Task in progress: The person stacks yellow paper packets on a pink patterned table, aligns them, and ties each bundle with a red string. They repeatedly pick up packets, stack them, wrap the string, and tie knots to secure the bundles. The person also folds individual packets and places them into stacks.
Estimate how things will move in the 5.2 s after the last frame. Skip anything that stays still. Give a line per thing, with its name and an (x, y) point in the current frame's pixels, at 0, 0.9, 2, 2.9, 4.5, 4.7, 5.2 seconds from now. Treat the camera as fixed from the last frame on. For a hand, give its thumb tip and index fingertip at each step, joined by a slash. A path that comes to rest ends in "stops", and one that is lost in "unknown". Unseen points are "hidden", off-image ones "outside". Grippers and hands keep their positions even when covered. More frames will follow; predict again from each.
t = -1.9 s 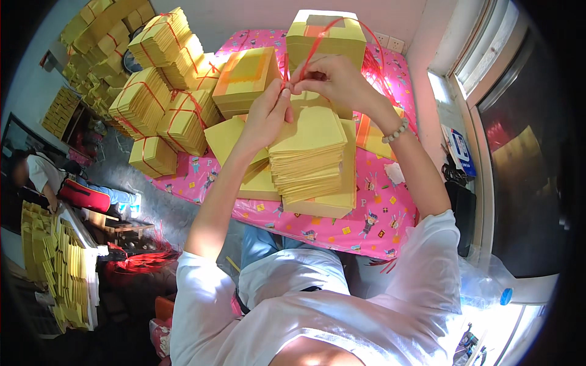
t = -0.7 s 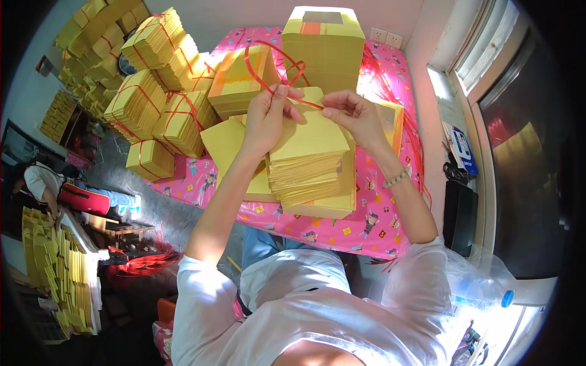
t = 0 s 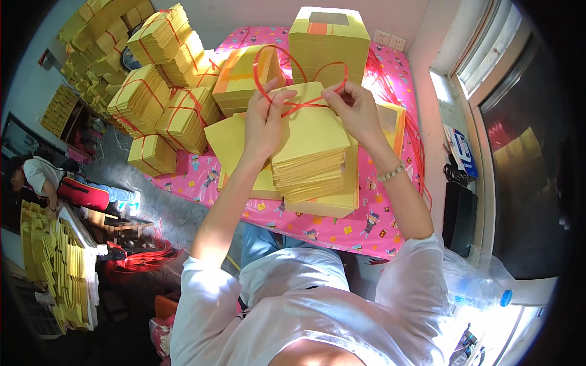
stack of folded yellow paper packets: (309, 146) (305, 144) (334, 110) (322, 131) (326, 133) (330, 132) (331, 131)
red plastic string: (302, 104) (301, 114) (335, 92) (315, 131) (319, 146) (325, 147) (326, 148)
left hand: (280, 93)/(292, 92) (281, 89)/(292, 89) (310, 34)/(300, 44) (259, 131)/(274, 125) (283, 98)/(290, 94) (285, 102)/(290, 97) (281, 100)/(293, 92)
right hand: (325, 92)/(327, 96) (310, 201)/(303, 200) (332, 167)/(325, 165) (375, 145)/(371, 141) (380, 106)/(371, 94) (386, 104)/(381, 92) (387, 148)/(382, 146)

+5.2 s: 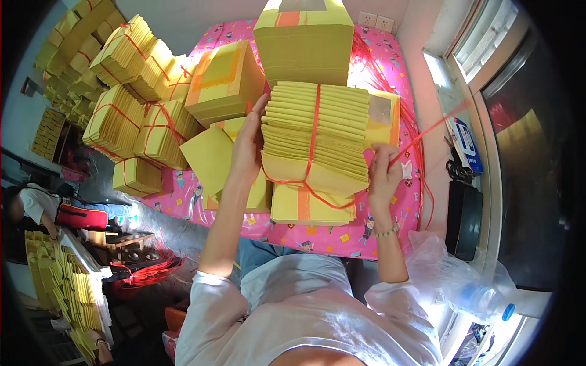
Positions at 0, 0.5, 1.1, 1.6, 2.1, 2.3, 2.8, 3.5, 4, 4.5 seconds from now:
stack of folded yellow paper packets: (315, 137) (311, 137) (312, 137) (313, 134) (314, 136) (313, 137) (315, 136) (315, 136) (315, 136) (316, 124)
red plastic string: (311, 157) (307, 159) (305, 159) (308, 152) (311, 155) (309, 157) (311, 166) (312, 184) (311, 178) (313, 149)
left hand: (254, 110)/(268, 96) (252, 113)/(265, 95) (256, 112)/(268, 96) (261, 102)/(269, 88) (263, 112)/(270, 105) (261, 116)/(273, 114) (226, 119)/(246, 106) (200, 142)/(210, 160) (203, 133)/(214, 148) (254, 94)/(271, 95)
right hand: (381, 150)/(376, 146) (358, 149)/(360, 146) (356, 152)/(358, 147) (376, 110)/(369, 93) (376, 120)/(366, 101) (373, 122)/(361, 101) (390, 122)/(373, 111) (435, 158)/(423, 173) (428, 144)/(416, 151) (366, 83)/(351, 88)

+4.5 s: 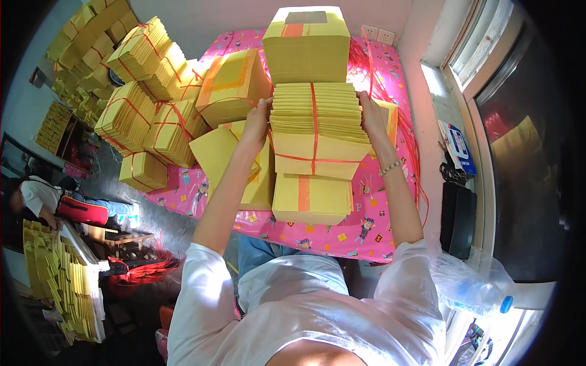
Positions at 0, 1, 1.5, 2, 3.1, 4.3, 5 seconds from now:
stack of folded yellow paper packets: (318, 128) (305, 164) (308, 137) (310, 142) stops
red plastic string: (315, 151) (300, 161) (303, 138) (332, 115) (347, 117) (332, 120) (325, 121)
left hand: (262, 99)/(277, 100) (229, 136)/(255, 143) (254, 107)/(269, 119) (341, 90)/(329, 95) (347, 116)/(361, 105) (312, 121)/(316, 116) (335, 101)/(332, 108)
right hand: (364, 90)/(351, 96) (372, 116)/(356, 133) (372, 106)/(358, 120) (370, 80)/(372, 89) (380, 105)/(370, 112) (371, 122)/(386, 135) (366, 127)/(371, 139)

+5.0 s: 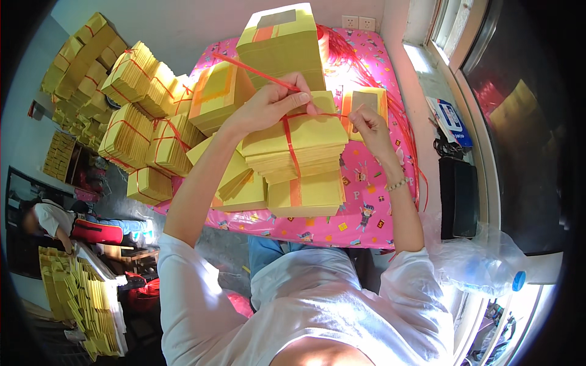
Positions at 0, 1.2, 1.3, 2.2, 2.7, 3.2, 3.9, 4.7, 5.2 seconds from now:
stack of folded yellow paper packets: (296, 135) (296, 135) (296, 135) (296, 135) (296, 135) (296, 135) (296, 135) (300, 133) (288, 126)
red plastic string: (306, 114) (315, 115) (315, 115) (320, 112) (319, 109) (308, 112) (288, 120) (293, 120) (281, 123)
left hand: (308, 93)/(307, 101) (332, 106)/(328, 108) (331, 107)/(328, 108) (326, 106)/(327, 102) (307, 108)/(300, 107) (291, 119)/(288, 111) (252, 128)/(260, 123) (240, 151)/(235, 119) (240, 117)/(254, 110)
right hand: (350, 114)/(358, 126) (337, 121)/(347, 124) (337, 122)/(347, 124) (329, 103)/(325, 105) (336, 106)/(339, 103) (339, 102)/(340, 97) (302, 129)/(298, 110) (359, 110)/(344, 97) (342, 131)/(337, 100)

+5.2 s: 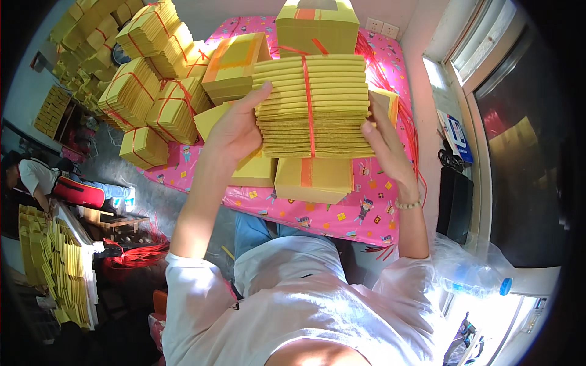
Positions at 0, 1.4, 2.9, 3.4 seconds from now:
stack of folded yellow paper packets: (311, 106) (314, 126) stops
red plastic string: (309, 101) (312, 124) stops
left hand: (269, 86)/(282, 83) (271, 79)/(268, 83) (264, 79)/(279, 78) (268, 90)/(266, 84)
right hand: (368, 120)/(364, 92) (364, 102)/(358, 88) (363, 87)/(344, 81) (361, 99)/(352, 95)

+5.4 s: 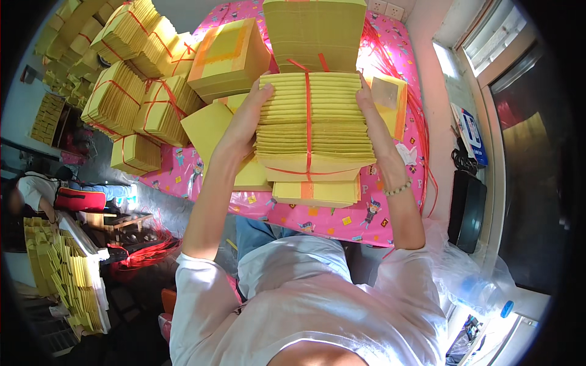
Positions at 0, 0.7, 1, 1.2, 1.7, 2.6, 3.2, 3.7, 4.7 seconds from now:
stack of folded yellow paper packets: (312, 125) (312, 126) (310, 128) (310, 127) (320, 122) (333, 135) (319, 132) (318, 130) (319, 125)
red plastic string: (309, 125) (308, 126) (305, 128) (305, 127) (318, 121) (331, 137) (317, 153) (317, 146) (319, 134)
left hand: (271, 83)/(274, 77) (265, 104)/(265, 90) (267, 103)/(276, 102) (262, 102)/(274, 102) (241, 88)/(273, 82) (273, 123)/(264, 78) (272, 147)/(254, 94) (281, 102)/(268, 87) (305, 153)/(300, 125)
right hand: (365, 87)/(357, 75) (373, 101)/(360, 84) (376, 109)/(362, 87) (374, 106)/(360, 88) (392, 112)/(366, 96) (412, 124)/(380, 110) (384, 149)/(377, 102) (364, 97)/(354, 84) (334, 114)/(328, 85)

